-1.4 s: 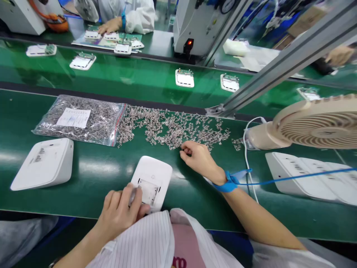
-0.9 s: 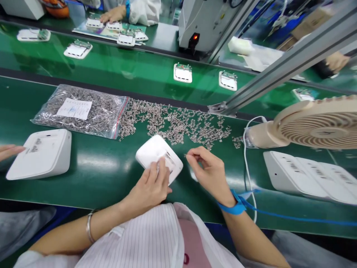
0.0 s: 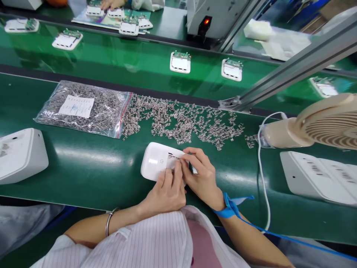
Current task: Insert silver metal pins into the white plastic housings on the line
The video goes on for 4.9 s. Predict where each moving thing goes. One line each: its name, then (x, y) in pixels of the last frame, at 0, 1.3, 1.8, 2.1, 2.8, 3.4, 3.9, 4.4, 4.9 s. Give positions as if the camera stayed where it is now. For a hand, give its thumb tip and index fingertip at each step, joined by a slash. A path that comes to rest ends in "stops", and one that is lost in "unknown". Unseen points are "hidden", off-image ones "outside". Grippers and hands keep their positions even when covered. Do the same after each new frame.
white plastic housing: (163, 163) (110, 168) (95, 167) (84, 166) (54, 162) stops
white plastic housing: (305, 176) (305, 176) (316, 173) (324, 182) (169, 172) (188, 174) (181, 171) stops
silver metal pin: hidden hidden hidden hidden (234, 132) (238, 139) (189, 162) (185, 161) (185, 162)
left hand: (186, 185)/(181, 167) (138, 173)/(129, 164) unknown
right hand: (184, 158)/(180, 160) (281, 164)/(348, 171) (290, 173)/(311, 181) (293, 185)/(324, 187) (235, 132)/(231, 135) (240, 141)/(236, 137) (196, 166)/(191, 169) (194, 162)/(188, 165) (193, 172)/(187, 163)

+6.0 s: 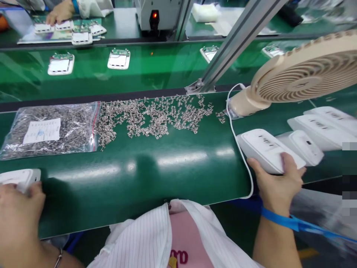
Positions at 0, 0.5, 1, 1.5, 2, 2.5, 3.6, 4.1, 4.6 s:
white plastic housing: (269, 151) (175, 166) (157, 166) (147, 162) (149, 166) (151, 166) (154, 163) (141, 169) (53, 190)
white plastic housing: (302, 147) (302, 147) (302, 147) (302, 147) (302, 147) (302, 147) (302, 147) (302, 147) (256, 149)
silver metal pin: hidden hidden hidden (212, 107) (172, 161) (161, 158) (160, 156) hidden hidden
right hand: (248, 156)/(275, 152) (185, 184)/(185, 159) (208, 105)/(212, 107) (213, 105)/(213, 104) (176, 160)/(173, 164) (168, 158)/(164, 162) (170, 166)/(158, 161) (262, 142)/(311, 134) (245, 166)/(267, 152)

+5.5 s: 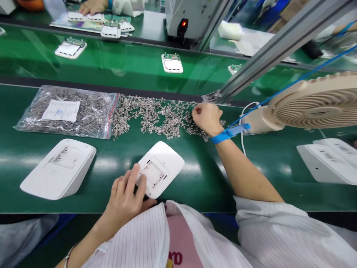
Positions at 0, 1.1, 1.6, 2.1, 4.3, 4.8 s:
white plastic housing: (325, 164) (325, 164) (325, 164) (325, 164) (322, 166) (197, 177)
silver metal pin: (194, 111) (172, 158) (166, 160) (169, 159) hidden hidden
left hand: (156, 196)/(145, 177) (172, 183)/(170, 172) (172, 183)/(172, 170) (172, 180)/(171, 169) (135, 139)/(132, 113) (187, 173)/(198, 149)
right hand: (196, 112)/(193, 114) (178, 158)/(174, 162) (172, 159)/(167, 161) (178, 166)/(169, 162) (301, 164)/(331, 168) (224, 163)/(240, 132)

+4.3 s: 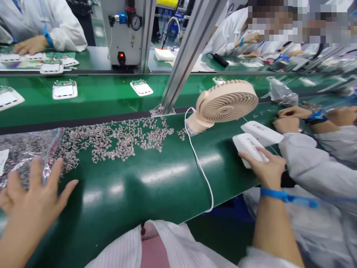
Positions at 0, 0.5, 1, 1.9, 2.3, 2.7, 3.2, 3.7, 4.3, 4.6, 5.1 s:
white plastic housing: (249, 149) (153, 197) stops
left hand: (82, 178)/(66, 155) (140, 198)/(143, 171) (108, 174)/(103, 156) (106, 162)/(100, 144) (104, 161)/(94, 144) (99, 149)/(97, 135) (86, 134)/(88, 144) (86, 152)/(92, 146) (92, 147)/(98, 141) (103, 176)/(99, 157) (121, 163)/(120, 147)
right hand: (236, 152)/(254, 149) (171, 175)/(175, 144) (166, 146)/(166, 136) (107, 153)/(101, 141) (115, 132)/(111, 131) (107, 133)/(107, 135) (100, 129)/(107, 137) (117, 151)/(108, 142) (128, 137)/(128, 140) (131, 153)/(123, 152) (136, 143)/(131, 142)

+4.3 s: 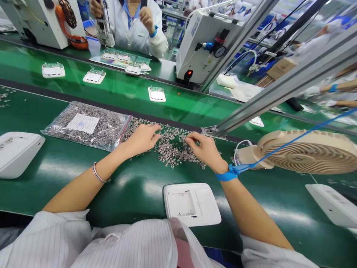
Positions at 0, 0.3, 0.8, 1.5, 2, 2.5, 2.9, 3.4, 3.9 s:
white plastic housing: (192, 204) (192, 204) (192, 204) (159, 197) (161, 185) (163, 185) (162, 184) (158, 187) (157, 188)
silver metal pin: hidden hidden (186, 145) (198, 170) (189, 197) (182, 204) (183, 191) (170, 181) (169, 182)
left hand: (157, 136)/(159, 132) (152, 162)/(152, 145) (169, 159)/(172, 145) (152, 220)/(155, 206) (187, 215)/(181, 195) (178, 203)/(176, 211) (182, 207)/(176, 193) (179, 208)/(172, 198) (175, 206)/(171, 197)
right hand: (188, 140)/(184, 143) (180, 154)/(172, 150) (189, 148)/(183, 145) (199, 172)/(196, 169) (191, 199)/(192, 195) (185, 207)/(185, 200) (184, 192)/(184, 195) (176, 183)/(174, 187) (173, 181)/(173, 187)

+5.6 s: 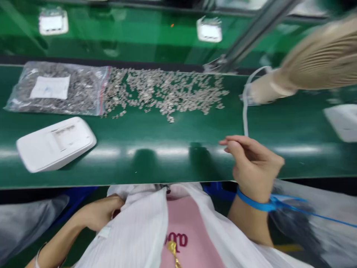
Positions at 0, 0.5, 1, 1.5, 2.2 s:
white plastic housing: (343, 121) outside outside (222, 151) (142, 148)

